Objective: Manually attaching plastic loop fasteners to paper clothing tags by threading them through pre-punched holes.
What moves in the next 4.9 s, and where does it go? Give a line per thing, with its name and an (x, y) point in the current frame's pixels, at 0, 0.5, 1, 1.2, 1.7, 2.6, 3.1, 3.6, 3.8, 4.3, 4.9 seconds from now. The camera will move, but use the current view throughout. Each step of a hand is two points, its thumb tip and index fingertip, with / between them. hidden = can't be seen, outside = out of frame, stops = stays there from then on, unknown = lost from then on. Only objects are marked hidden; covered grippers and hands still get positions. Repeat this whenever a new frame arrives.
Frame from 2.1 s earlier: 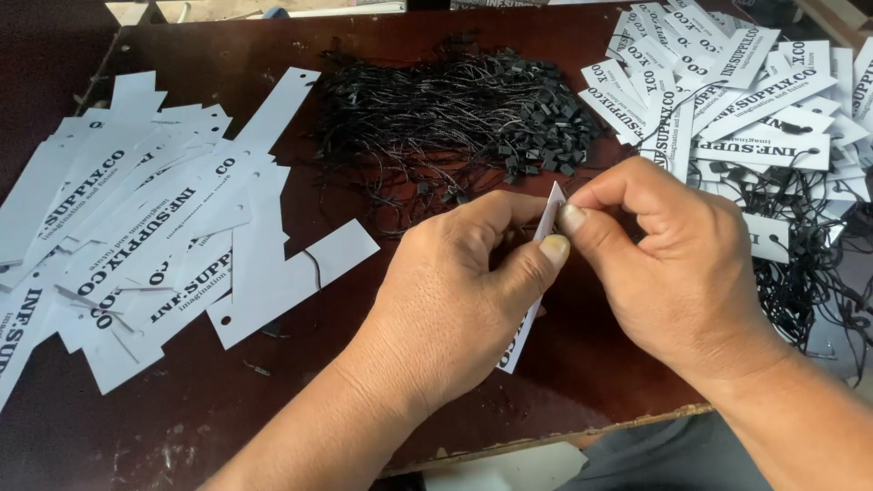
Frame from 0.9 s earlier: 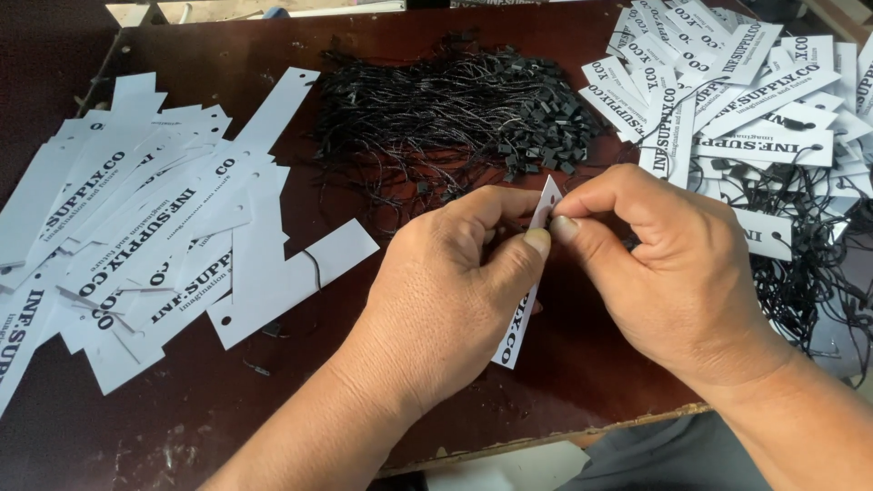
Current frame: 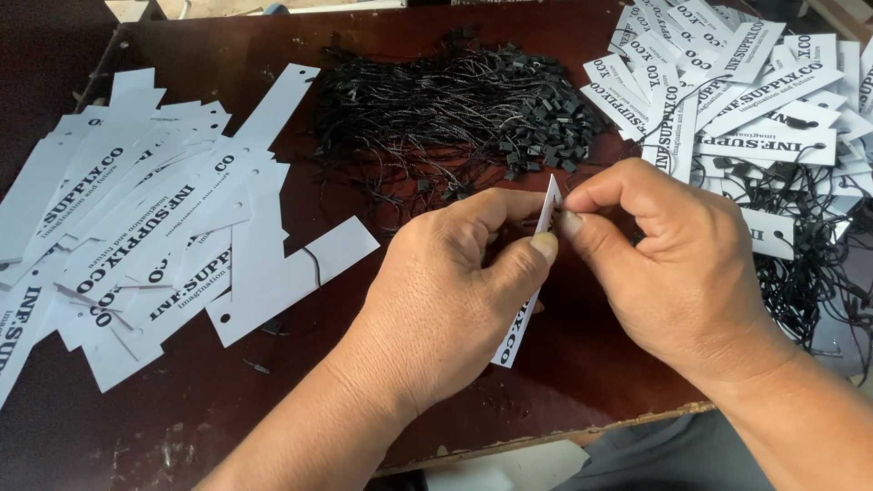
white printed paper tag: (529, 277) (576, 293) (598, 313) (608, 313) (602, 321) (600, 317) (633, 258) (695, 212) (746, 148) (744, 115) (737, 172)
black loop fastener: hidden hidden hidden hidden hidden hidden hidden (560, 207) (616, 166) (606, 190) (572, 228)
left hand: (543, 241)/(571, 220) (540, 220)/(568, 229) (536, 241)/(533, 244) (536, 240)/(535, 246) (528, 227)/(520, 257) (536, 236)/(519, 260) (511, 227)/(508, 247) (517, 241)/(518, 259) (491, 223)/(504, 237) (491, 214)/(474, 221) (606, 298)/(585, 222)
right hand: (568, 216)/(574, 215) (572, 217)/(569, 210) (559, 228)/(552, 231) (551, 230)/(548, 247) (564, 236)/(557, 251) (563, 232)/(547, 249) (542, 265)/(564, 279) (595, 217)/(537, 187) (653, 156)/(596, 151) (646, 149)/(610, 178) (614, 204)/(603, 201)

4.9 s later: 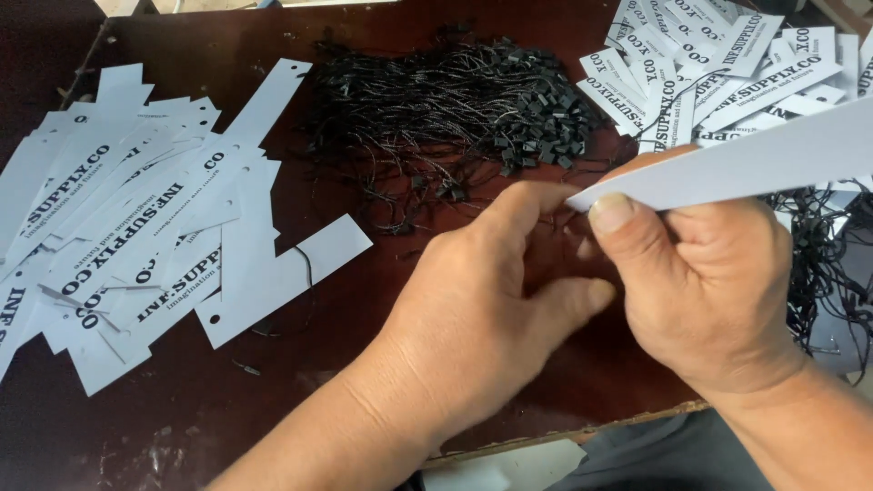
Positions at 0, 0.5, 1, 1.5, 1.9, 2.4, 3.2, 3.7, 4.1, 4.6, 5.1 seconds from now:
white printed paper tag: (737, 164) (748, 117) (737, 119) (754, 56) (749, 61) (643, 135) (611, 118) (634, 98) (813, 20) (803, 28) (775, 56)
black loop fastener: (567, 222) (578, 224) (576, 195) (640, 190) (652, 206) (648, 201) (639, 219) (657, 184) (748, 126) (777, 107) hidden
left hand: (603, 293)/(582, 216) (602, 259)/(568, 180) (553, 222)/(555, 261) (562, 252)/(574, 277) (566, 262)/(575, 277) (568, 265)/(576, 274) (567, 268)/(570, 264) (565, 267)/(568, 262) (559, 261)/(555, 225) (556, 264)/(555, 243) (560, 265)/(562, 251)
right hand: (610, 197)/(600, 195) (630, 179)/(611, 211) (616, 167)/(584, 166) (713, 121)/(705, 116) (722, 127)/(728, 133) (707, 140)/(718, 86) (675, 196)/(663, 154) (656, 213)/(656, 152) (734, 166)/(818, 68) (799, 108)/(844, 43) (750, 128)/(778, 54)

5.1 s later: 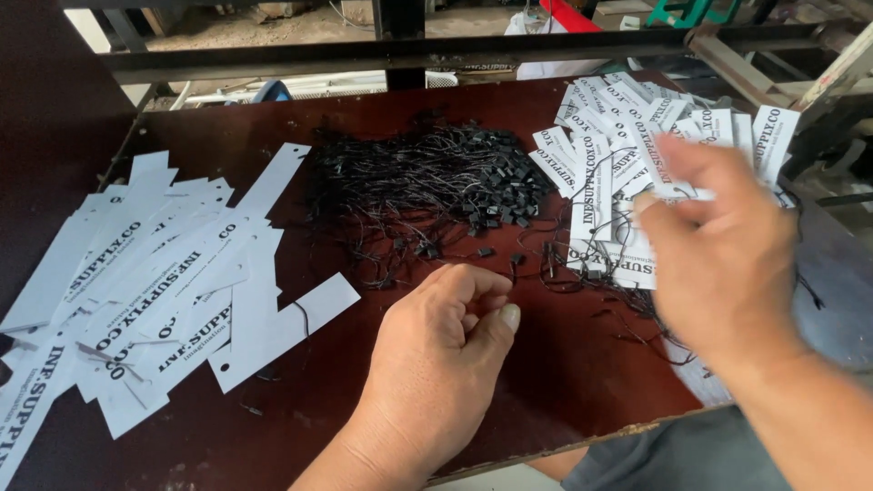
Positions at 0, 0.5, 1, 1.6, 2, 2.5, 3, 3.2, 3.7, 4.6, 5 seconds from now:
white printed paper tag: (670, 141) (658, 158) stops
black loop fastener: hidden (502, 269) (499, 277) (520, 265) (508, 275) (592, 230) (576, 260) (550, 272) (501, 272) (480, 278) (479, 289)
left hand: (508, 312)/(511, 300) (466, 285)/(470, 308) (480, 299)/(484, 316) (467, 283)/(459, 250) (485, 291)/(496, 289) (468, 283)/(479, 285) (438, 276)/(455, 278) (432, 270)/(442, 253) (497, 331)/(483, 232) (451, 289)/(466, 279) (465, 296)/(469, 277)
right hand: (647, 200)/(659, 146) (521, 271)/(505, 241) (521, 268)/(528, 271) (554, 248)/(558, 241) (527, 275)/(528, 276) (717, 182)/(736, 175) (604, 249)/(602, 245) (571, 269)/(567, 270) (485, 267)/(472, 234) (500, 271)/(502, 299) (504, 283)/(501, 247)

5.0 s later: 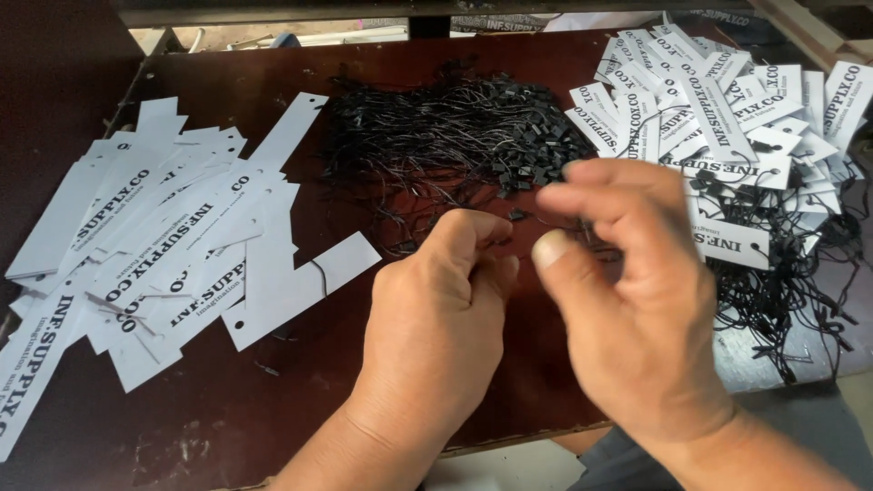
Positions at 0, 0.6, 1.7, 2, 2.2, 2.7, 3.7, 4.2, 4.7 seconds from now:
white printed paper tag: (161, 254) (161, 254) (161, 254) (161, 254) hidden hidden hidden (197, 263) (135, 227)
black loop fastener: (516, 252) (505, 262) (518, 243) (513, 285) (514, 293) (515, 302) (514, 307) stops
left hand: (500, 259)/(505, 239) (492, 247)/(498, 209) (505, 243)/(506, 227) (414, 210)/(417, 188) (304, 206)/(282, 177) (212, 213)/(167, 233) (211, 233)/(169, 251) (220, 241)/(170, 207) (138, 181)/(87, 241)
right hand: (551, 245)/(549, 203) (519, 279)/(502, 276) (514, 265)/(517, 285) (516, 266)/(521, 283) (518, 266)/(525, 291) (514, 270)/(521, 292) (509, 274)/(519, 296) stops

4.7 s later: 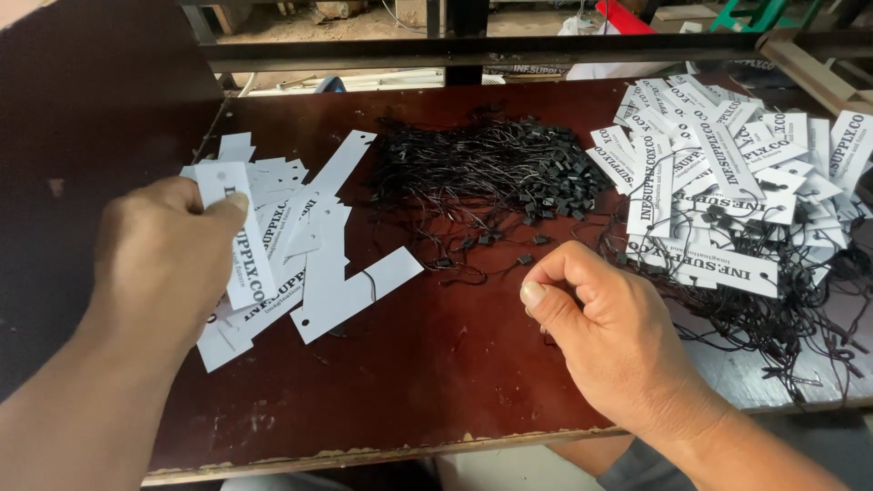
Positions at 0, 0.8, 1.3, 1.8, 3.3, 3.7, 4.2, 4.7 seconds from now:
white printed paper tag: (237, 235) (464, 316) (526, 316) (530, 292) (537, 346) (565, 349) (586, 324) (606, 250)
black loop fastener: (535, 322) (535, 309) (538, 277) (540, 272) (539, 271) hidden hidden hidden
left hand: (235, 200)/(199, 244) (452, 275)/(475, 274) (516, 300)/(530, 278) (516, 318)/(533, 281) (518, 275)/(533, 296) (526, 271)/(517, 289) (497, 257)/(494, 282) (503, 259)/(502, 286)
right hand: (535, 292)/(539, 311) (536, 286)/(541, 304) (553, 294)/(542, 298) (547, 282)/(540, 297) (541, 280)/(538, 293) (554, 279)/(538, 301) (509, 329)/(527, 309) (539, 287)/(526, 320)

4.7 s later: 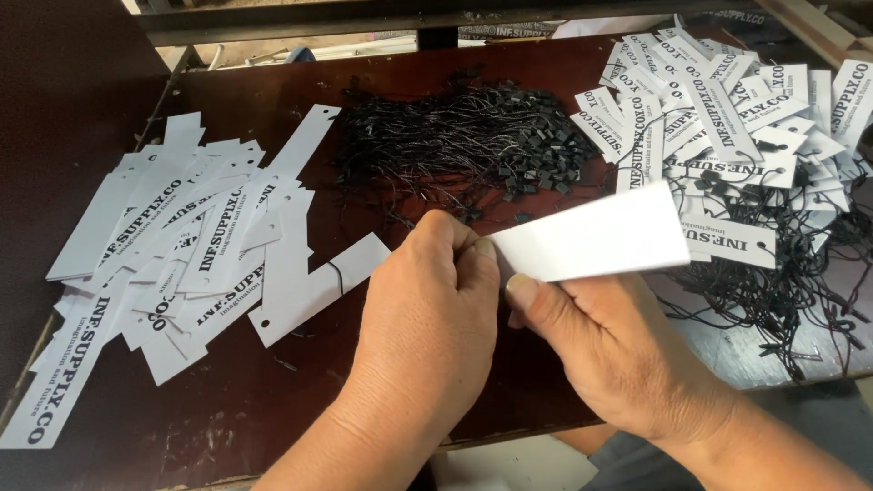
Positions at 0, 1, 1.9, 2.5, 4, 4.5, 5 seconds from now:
white printed paper tag: (589, 237) (627, 161) (771, 83) (786, 80) (648, 116) stops
black loop fastener: hidden (537, 250) (670, 182) (693, 172) hidden hidden hidden
left hand: (478, 245)/(479, 275) (388, 239)/(390, 259) (392, 274)/(395, 297) (300, 270)/(313, 297) (322, 275)/(328, 301) (329, 270)/(335, 300) (321, 260)/(327, 308)
right hand: (517, 278)/(505, 312) (597, 216)/(577, 258) (700, 165)/(712, 198) (730, 165)/(732, 181) (705, 166)/(695, 142) (550, 307)/(546, 250) (552, 300)/(554, 248)

